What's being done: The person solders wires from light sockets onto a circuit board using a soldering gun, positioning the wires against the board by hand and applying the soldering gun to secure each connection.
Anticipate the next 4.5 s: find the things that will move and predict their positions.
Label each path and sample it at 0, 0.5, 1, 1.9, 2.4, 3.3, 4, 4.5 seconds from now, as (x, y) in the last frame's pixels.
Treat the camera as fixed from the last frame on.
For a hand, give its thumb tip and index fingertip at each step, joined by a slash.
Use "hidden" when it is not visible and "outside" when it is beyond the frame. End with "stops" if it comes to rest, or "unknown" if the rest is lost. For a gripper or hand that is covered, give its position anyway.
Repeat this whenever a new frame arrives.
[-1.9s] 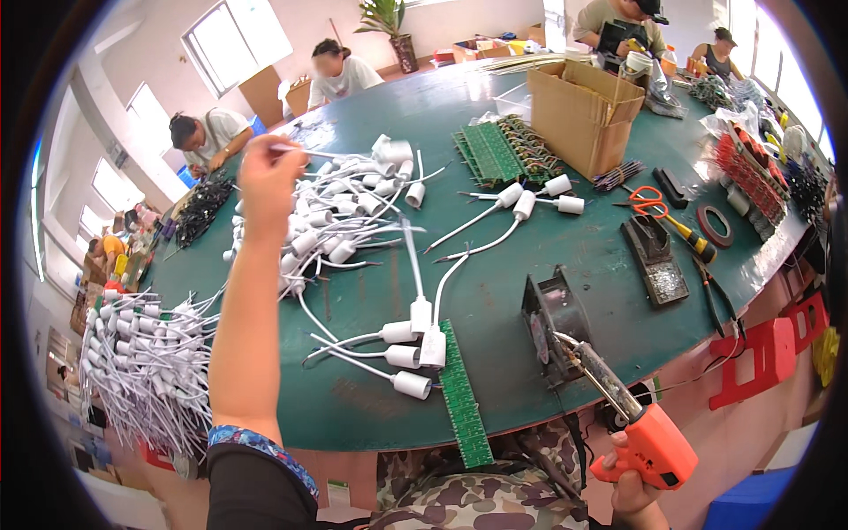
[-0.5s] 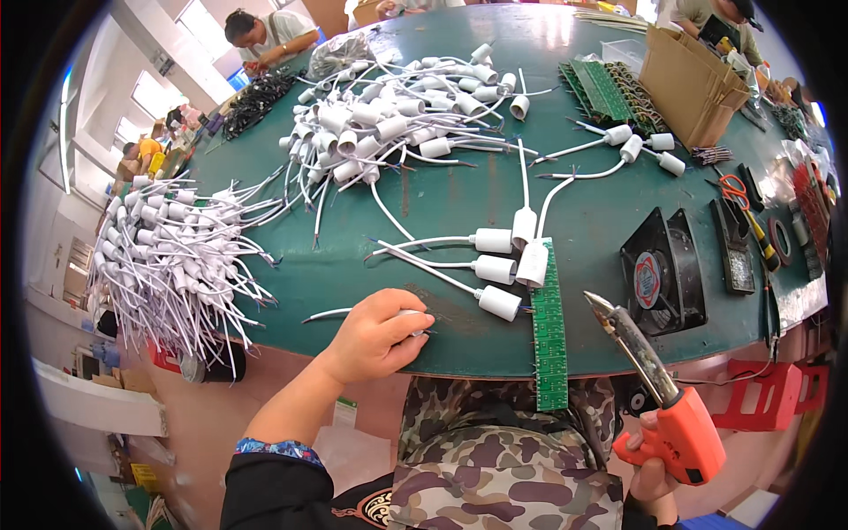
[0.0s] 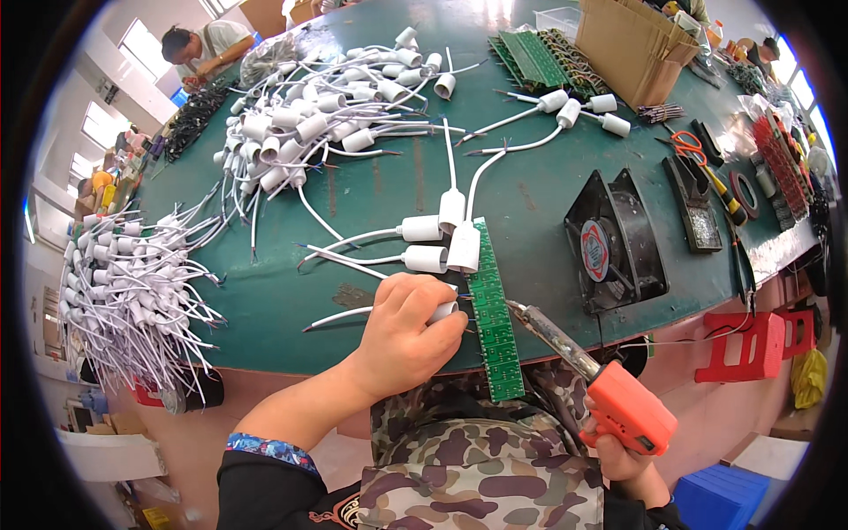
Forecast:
orange soldering gun: (610, 390) (579, 389) (568, 385) (580, 390) (582, 388) (577, 386) (570, 389) (568, 389)
right hand: (588, 435)/(590, 424) (564, 438)/(578, 401) (555, 436)/(579, 390) (562, 443)/(592, 393) (564, 441)/(593, 390) (562, 440)/(590, 389) (556, 439)/(582, 393) (555, 438)/(580, 391)

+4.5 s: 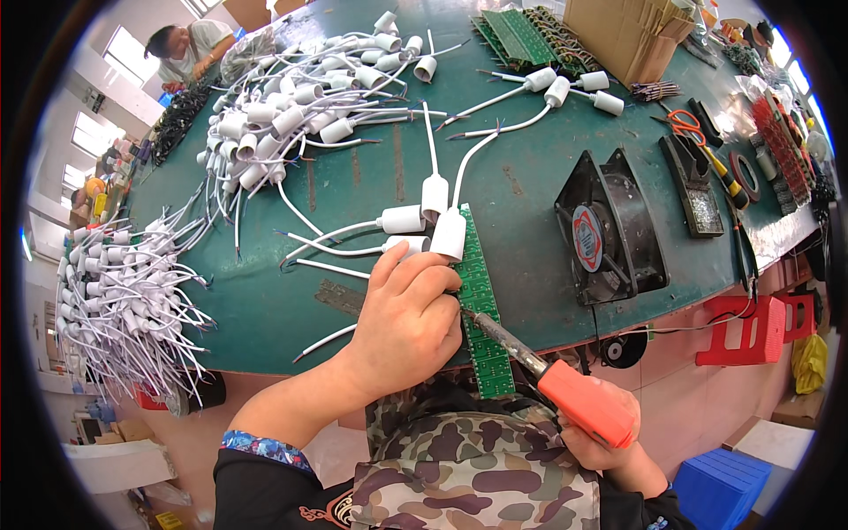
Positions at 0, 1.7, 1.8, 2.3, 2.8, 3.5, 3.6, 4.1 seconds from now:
orange soldering gun: (562, 383) (585, 380) (585, 378) (601, 379) (625, 382) (646, 375) (648, 374) (640, 369)
white light socket with cable: (432, 307) (432, 303) (432, 303) (429, 306) (426, 314) (461, 282) stops
left hand: (445, 314)/(447, 313) (446, 315)/(449, 311) (446, 315)/(449, 310) (446, 317)/(447, 313) (406, 338)/(420, 303) (416, 271)/(435, 251) (349, 197)/(361, 179) (263, 125)/(260, 108)
right hand: (550, 433)/(574, 386) (565, 435)/(586, 392) (568, 433)/(588, 389) (575, 436)/(592, 395) (602, 427)/(605, 407) (635, 428)/(638, 387) (639, 429)/(642, 386) (614, 432)/(617, 376)

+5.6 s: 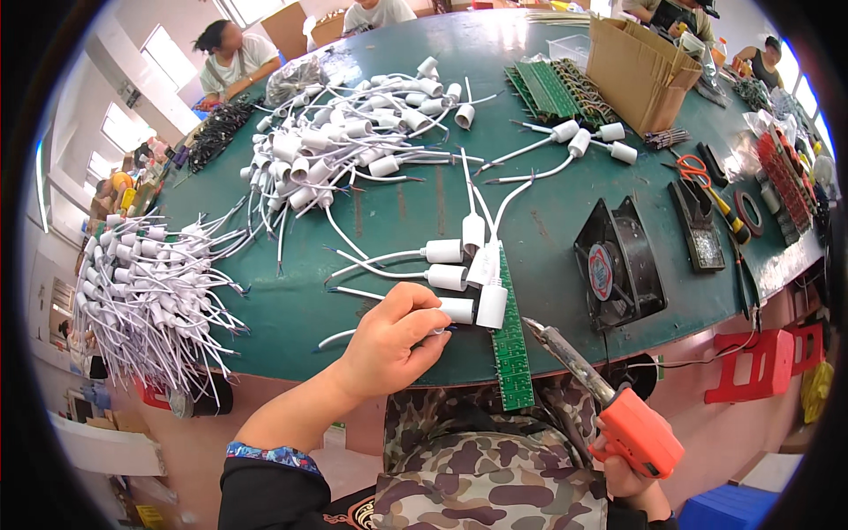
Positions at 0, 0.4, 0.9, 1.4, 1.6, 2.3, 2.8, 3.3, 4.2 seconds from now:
orange soldering gun: (620, 411) (615, 414) (608, 416) (605, 419) (606, 420) (594, 417) stops
white light socket with cable: (421, 330) (429, 337) (434, 343) (444, 345) (452, 347) (451, 351) (444, 356) stops
left hand: (441, 339)/(447, 322) (446, 341)/(449, 331) (450, 347)/(454, 338) (458, 352)/(467, 345) (466, 356)/(474, 350) (468, 356)/(471, 349) (463, 356)/(465, 346) (456, 351)/(455, 344) (452, 366)/(453, 340)
right hand: (607, 460)/(607, 425) (594, 461)/(600, 428) (588, 462)/(598, 432) (585, 465)/(598, 431) (586, 466)/(597, 432) (576, 467)/(602, 420) stops

